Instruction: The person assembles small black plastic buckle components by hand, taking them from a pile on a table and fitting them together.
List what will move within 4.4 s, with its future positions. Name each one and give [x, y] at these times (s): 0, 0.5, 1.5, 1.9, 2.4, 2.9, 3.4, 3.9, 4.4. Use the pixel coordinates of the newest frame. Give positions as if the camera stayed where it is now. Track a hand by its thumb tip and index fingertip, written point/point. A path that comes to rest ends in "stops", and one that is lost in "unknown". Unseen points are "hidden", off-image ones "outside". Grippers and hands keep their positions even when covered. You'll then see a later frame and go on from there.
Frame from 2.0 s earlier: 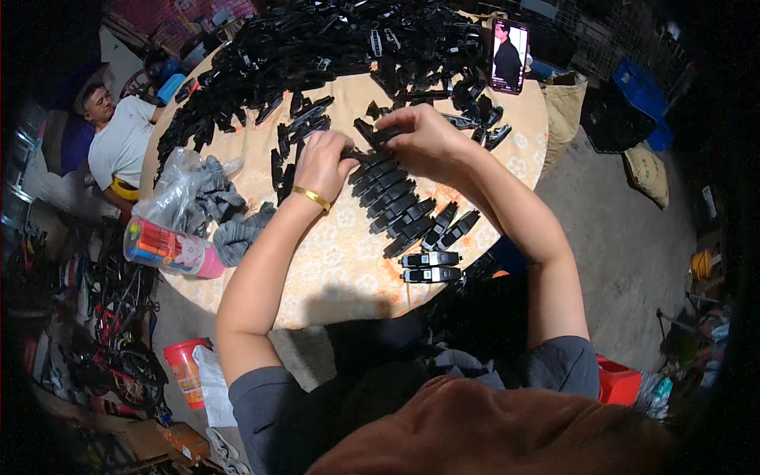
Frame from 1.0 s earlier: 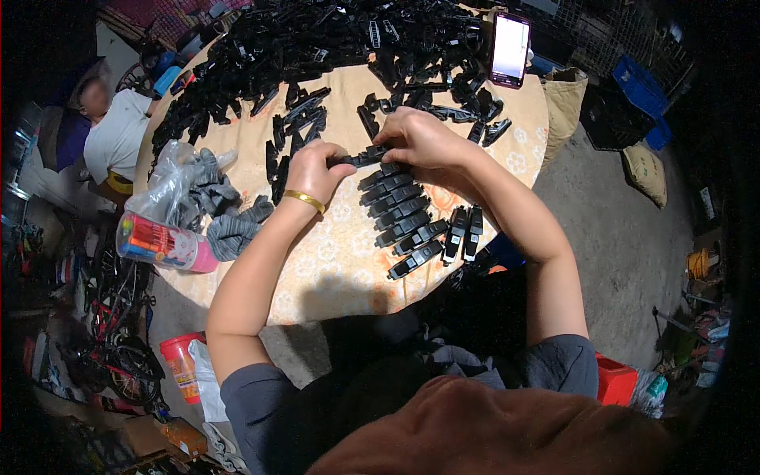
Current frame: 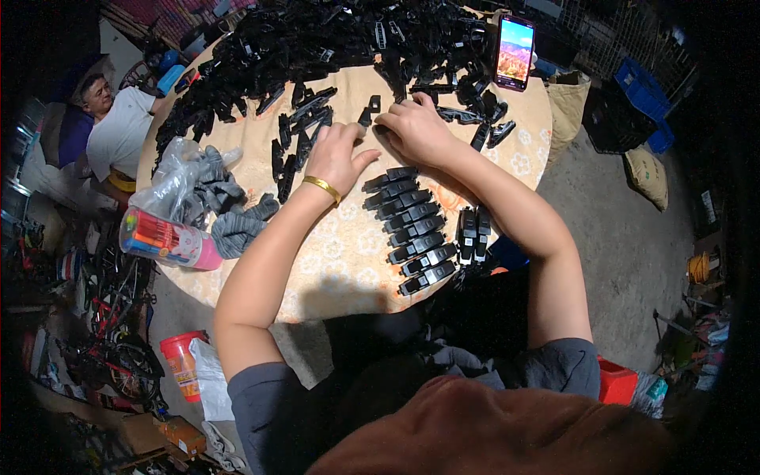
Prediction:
black plastic buckle: [362, 120] [368, 147] [372, 147] [370, 151] [378, 161] [378, 161] [378, 161] [378, 161] [392, 186]
small black plastic cap: [375, 103] [375, 103] [375, 103] [375, 103] [371, 102] [379, 129] [376, 130] stops
left hand: [375, 151]/[364, 134] [355, 153]/[356, 142] [367, 156]/[362, 143] [369, 163]/[364, 152] [332, 96]/[311, 89] [355, 133]/[350, 129] [337, 98]/[334, 85] [340, 141]/[349, 127] [327, 133]/[322, 121]
right hand: [388, 135]/[383, 124] [384, 135]/[377, 112] [390, 156]/[386, 136] [380, 152]/[382, 139] [367, 132]/[367, 110] [385, 131]/[378, 119] [381, 131]/[376, 121] [394, 137]/[392, 122] [394, 178]/[382, 168]

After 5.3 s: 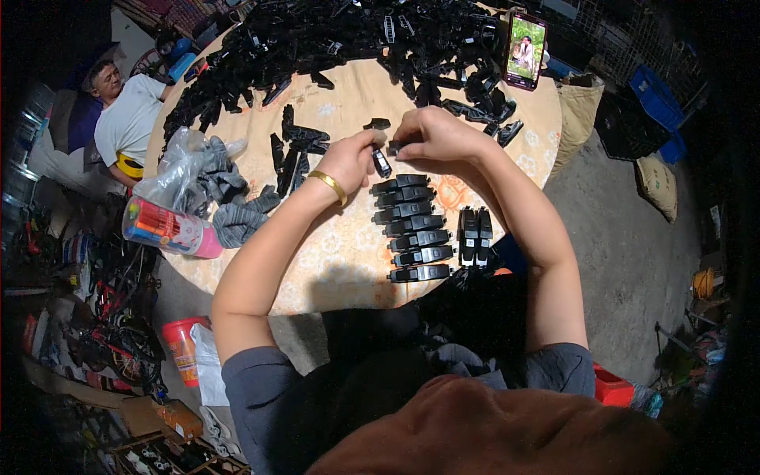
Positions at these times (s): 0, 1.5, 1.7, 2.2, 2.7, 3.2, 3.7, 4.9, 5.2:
black plastic buckle: [380, 160] [344, 150] [365, 144] [364, 156] [371, 147] [373, 148] [400, 162] hidden hidden
black plastic buckle: [419, 273] [419, 273] [419, 273] [419, 273] [419, 273] [419, 273] [419, 273] [439, 269] [439, 274]
small black plastic cap: [378, 123] [375, 132] [384, 129] [400, 130] [393, 129] [386, 143] hidden hidden hidden
left hand: [381, 158]/[383, 145] [338, 163]/[332, 145] [363, 152]/[357, 136] [343, 135]/[361, 125] [367, 154]/[365, 141] [366, 158]/[358, 145] [401, 174]/[395, 160] [444, 296]/[476, 243] [448, 259]/[465, 217]
right hand: [402, 158]/[399, 141] [386, 139]/[380, 125] [391, 129]/[384, 118] [399, 138]/[400, 122] [394, 138]/[395, 124] [394, 151]/[391, 136] [390, 149]/[402, 147] [398, 116]/[401, 113] [397, 116]/[402, 105]

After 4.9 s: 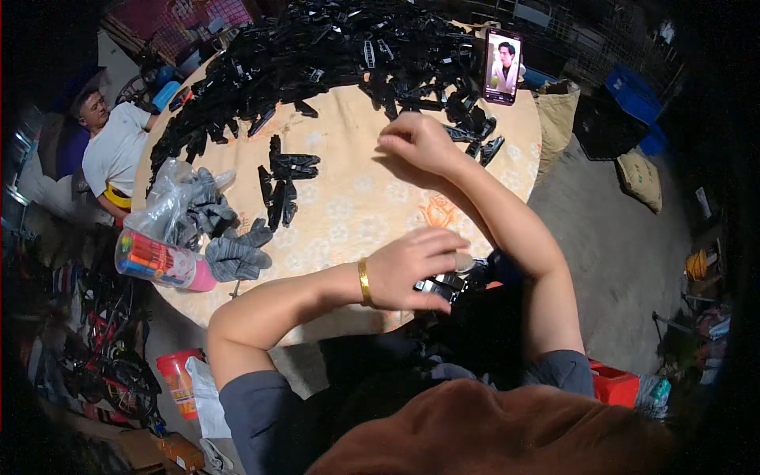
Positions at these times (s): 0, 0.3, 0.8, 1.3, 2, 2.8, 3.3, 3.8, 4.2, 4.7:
small black plastic cap: hidden hidden hidden hidden hidden hidden [414, 155] [411, 188] [422, 191] [417, 185]
left hand: [441, 314]/[468, 260] [441, 278]/[455, 236] [436, 318]/[466, 279] [443, 298]/[462, 267] [438, 231]/[430, 194] [430, 228]/[432, 196] [376, 170]/[381, 157] [370, 170]/[373, 158] [378, 180]/[382, 166] [372, 174]/[383, 163]
right hand: [383, 141]/[386, 137] [382, 141]/[386, 130] [420, 75]/[444, 64] [347, 142]/[359, 111] [442, 145]/[451, 117] [361, 118]/[355, 115] [425, 159]/[406, 151] [417, 196]/[412, 180] [430, 202]/[423, 192] [430, 195]/[428, 187]

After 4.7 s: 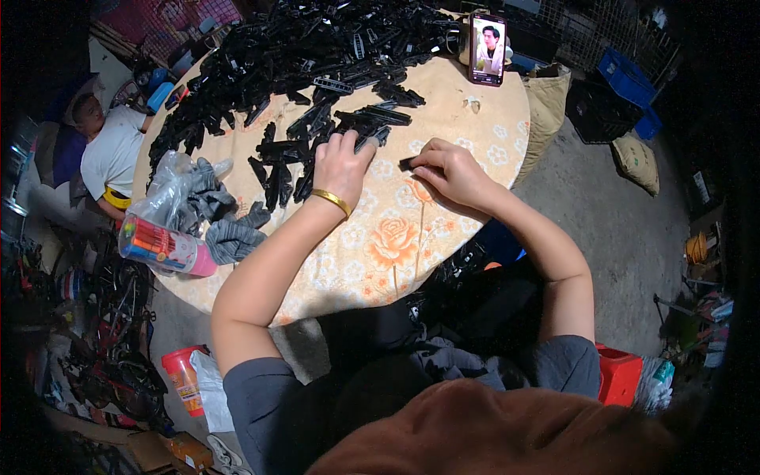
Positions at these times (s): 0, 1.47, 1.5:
left hand: [362, 156]/[373, 145] [386, 181]/[382, 169] [387, 181]/[384, 170]

